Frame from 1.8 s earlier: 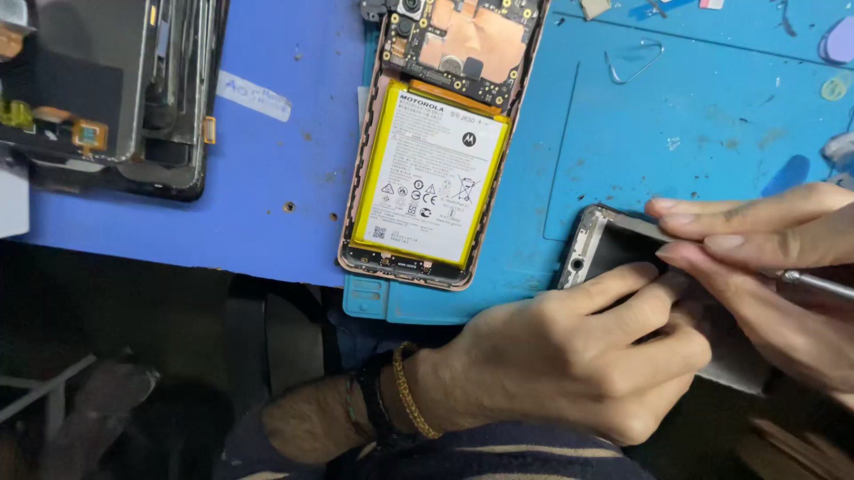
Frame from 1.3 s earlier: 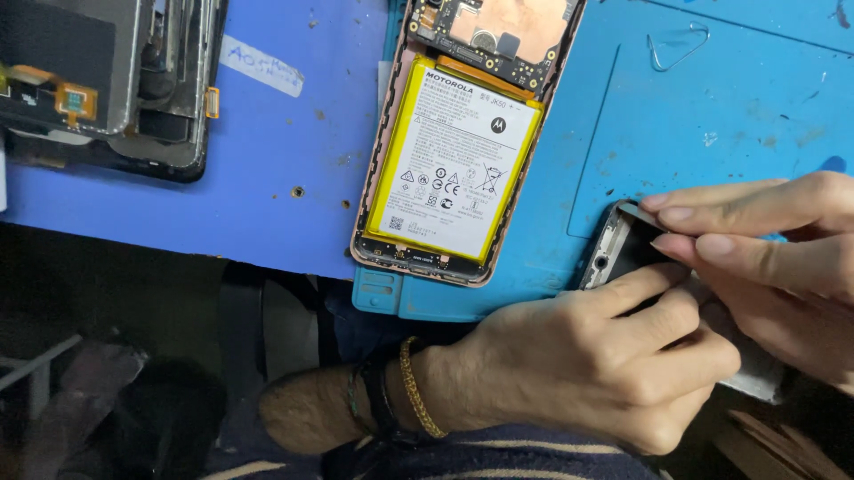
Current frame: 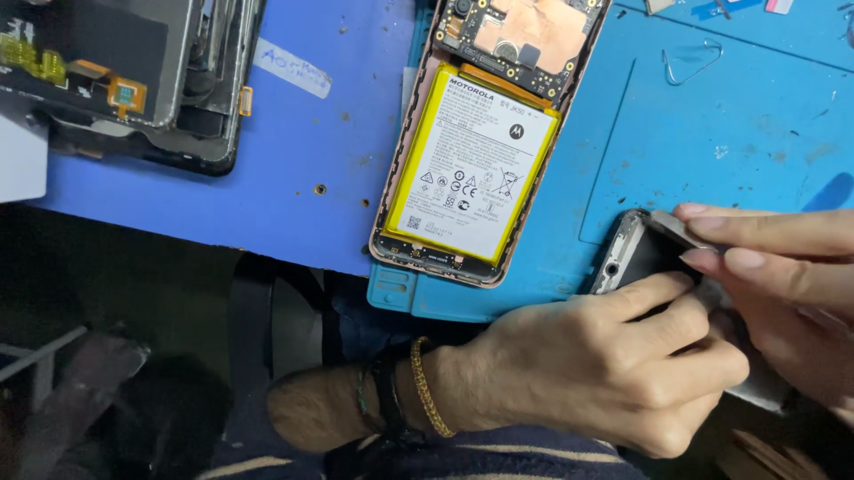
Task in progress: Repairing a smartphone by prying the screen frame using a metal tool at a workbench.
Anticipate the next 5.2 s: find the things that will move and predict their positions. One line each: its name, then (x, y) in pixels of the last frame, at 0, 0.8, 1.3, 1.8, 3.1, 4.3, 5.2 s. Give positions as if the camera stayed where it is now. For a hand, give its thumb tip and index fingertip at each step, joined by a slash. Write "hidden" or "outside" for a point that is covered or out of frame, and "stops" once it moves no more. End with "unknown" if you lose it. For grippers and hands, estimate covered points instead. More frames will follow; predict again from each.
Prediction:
smartphone screen frame with silver and black panel: (721, 320) (716, 315) (759, 307) (816, 411) (709, 329) stops
metal craft knife: (694, 237) (687, 221) (808, 200) (812, 256) (764, 266) (768, 257) (742, 254)
left hand: (673, 368)/(647, 352) (679, 364)/(664, 338) (784, 411)/(810, 346) outside/(811, 458) (684, 348)/(718, 327) (693, 340)/(720, 329) (699, 349)/(718, 328)
right hand: (719, 249)/(741, 252) (705, 225)/(724, 237) (822, 168)/(791, 162) (844, 244)/(843, 256) (809, 276)/(826, 276) (812, 261)/(802, 260) (772, 260)/(768, 268)

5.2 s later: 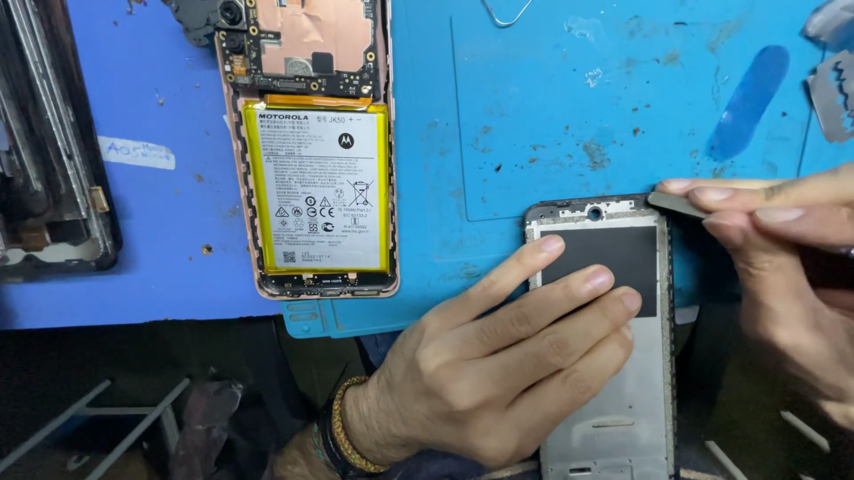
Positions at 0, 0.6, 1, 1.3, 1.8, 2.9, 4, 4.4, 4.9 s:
smartphone screen frame with silver and black panel: (603, 339) (602, 335) (595, 336) (599, 337) (596, 339) (590, 339) stops
metal craft knife: (694, 209) (692, 210) (669, 216) (689, 212) (686, 212) (669, 213) (653, 214) (683, 212) (680, 211)
left hand: (597, 360)/(615, 332) (594, 362)/(613, 334) (589, 358)/(609, 333) (592, 356)/(610, 334) (587, 359)/(605, 337) (586, 358)/(605, 336) (579, 357)/(598, 335) stops
right hand: (729, 208)/(728, 219) (734, 216)/(761, 212) (711, 219)/(732, 232) (728, 219)/(763, 225) (720, 225)/(760, 229) (706, 226)/(736, 236) (694, 226)/(730, 235) (718, 219)/(752, 233) (709, 211)/(725, 226)

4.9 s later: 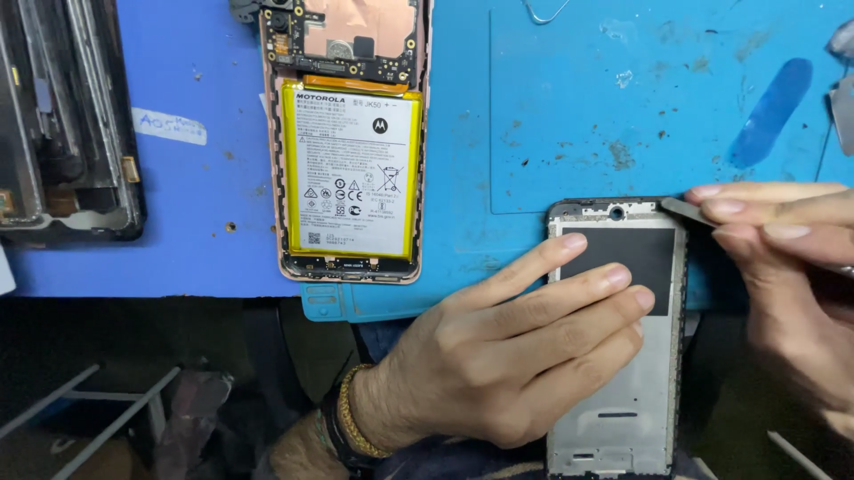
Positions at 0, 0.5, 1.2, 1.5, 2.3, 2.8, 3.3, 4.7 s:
right hand: (732, 216)/(748, 232) (747, 215)/(747, 232) (733, 220)/(761, 220) (736, 220)/(765, 208) (743, 215)/(765, 213) (744, 211)/(752, 233) (759, 211)/(762, 230) (740, 209)/(748, 232)

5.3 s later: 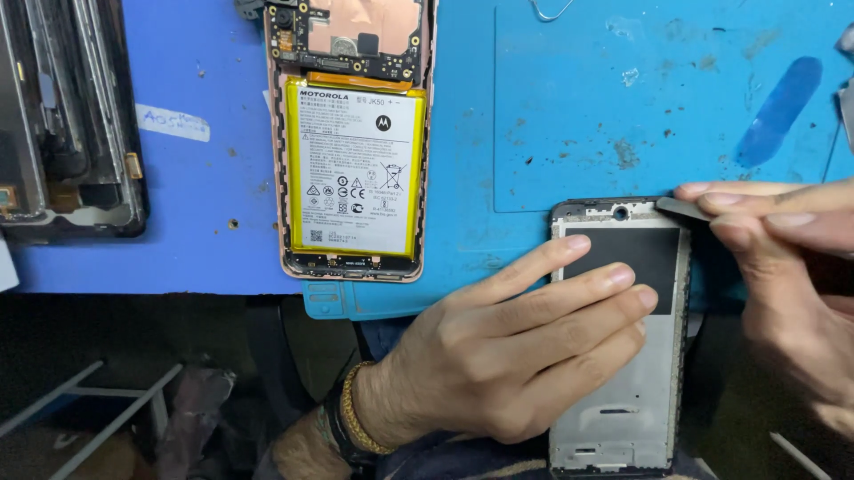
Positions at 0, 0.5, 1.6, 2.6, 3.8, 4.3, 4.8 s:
smartphone screen frame with silver and black panel: (617, 333) (617, 332) (616, 348) (605, 358) (575, 380) (573, 374) (571, 382)
metal craft knife: (699, 213) (691, 216) (676, 228) (645, 272) (649, 255) (623, 245) (639, 243)
left hand: (609, 356)/(632, 329) (611, 354)/(628, 330) (610, 367)/(631, 343) (573, 402)/(626, 387) (571, 400)/(581, 376) stops
right hand: (741, 214)/(765, 213) (722, 219)/(759, 230) (716, 242)/(748, 249) (693, 336)/(713, 308) (668, 271)/(716, 291) (634, 268)/(683, 283) (670, 263)/(708, 267)

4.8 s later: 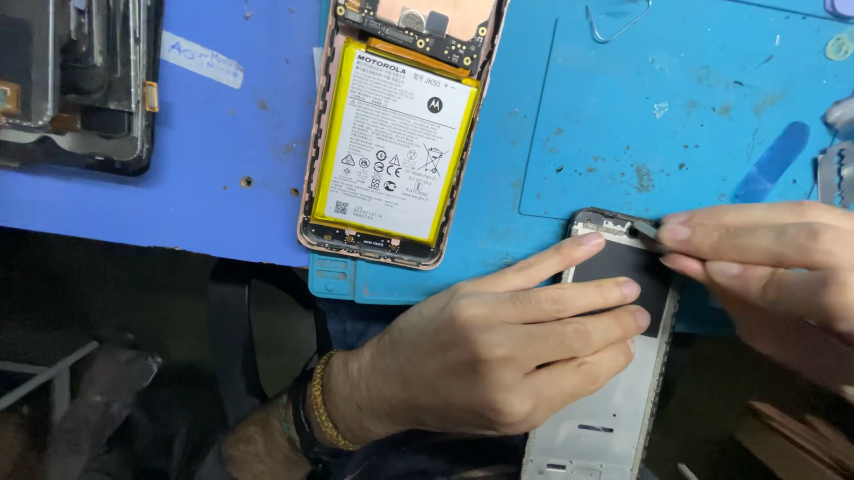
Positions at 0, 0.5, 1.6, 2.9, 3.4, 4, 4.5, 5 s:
smartphone screen frame with silver and black panel: (606, 348) (607, 352) (619, 316) (637, 333) (643, 362) (620, 359) (616, 346) (614, 349)
metal craft knife: (657, 236) (671, 239) (656, 241) (817, 258) (782, 246) (688, 249) (679, 249) (658, 247)
left hand: (610, 367)/(621, 343) (606, 370)/(620, 348) (579, 352)/(607, 336) (594, 375)/(613, 362) (609, 411)/(630, 395) (613, 379)/(632, 354) (614, 361)/(630, 342) (615, 367)/(631, 348)
right hand: (679, 259)/(727, 257) (701, 255)/(745, 260) (706, 301)/(717, 275) (798, 255)/(846, 250) (803, 292)/(808, 246) (715, 267)/(747, 271) (735, 272)/(720, 259) (680, 268)/(713, 262)

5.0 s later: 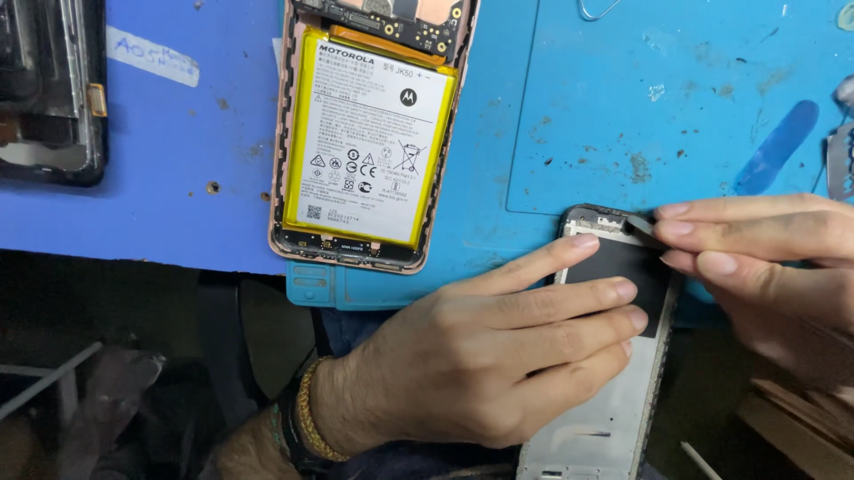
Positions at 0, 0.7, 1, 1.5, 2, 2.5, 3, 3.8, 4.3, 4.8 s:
smartphone screen frame with silver and black panel: (602, 349) (608, 364) (611, 373) (635, 333) (603, 325) (611, 346) (627, 347) (646, 383) (605, 397) (603, 382)
metal craft knife: (653, 232) (681, 239) (672, 245) (661, 255) (631, 251) (635, 272) (673, 267) (668, 281) (663, 247) (658, 255)
left hand: (603, 368)/(620, 347) (607, 379)/(625, 357) (606, 391)/(622, 365) (588, 382)/(617, 366) (567, 364)/(605, 346) (574, 387)/(614, 364) (586, 394)/(618, 372) (599, 434)/(652, 419) (598, 419)/(624, 390) (597, 405)/(615, 375)
right hand: (676, 253)/(711, 247) (721, 262)/(746, 255) (704, 268)/(737, 261) (709, 305)/(712, 282) (675, 304)/(684, 279) (677, 322)/(685, 301) (725, 335)/(713, 300) (722, 346)/(716, 311) (683, 267)/(724, 273) (689, 277)/(707, 283)

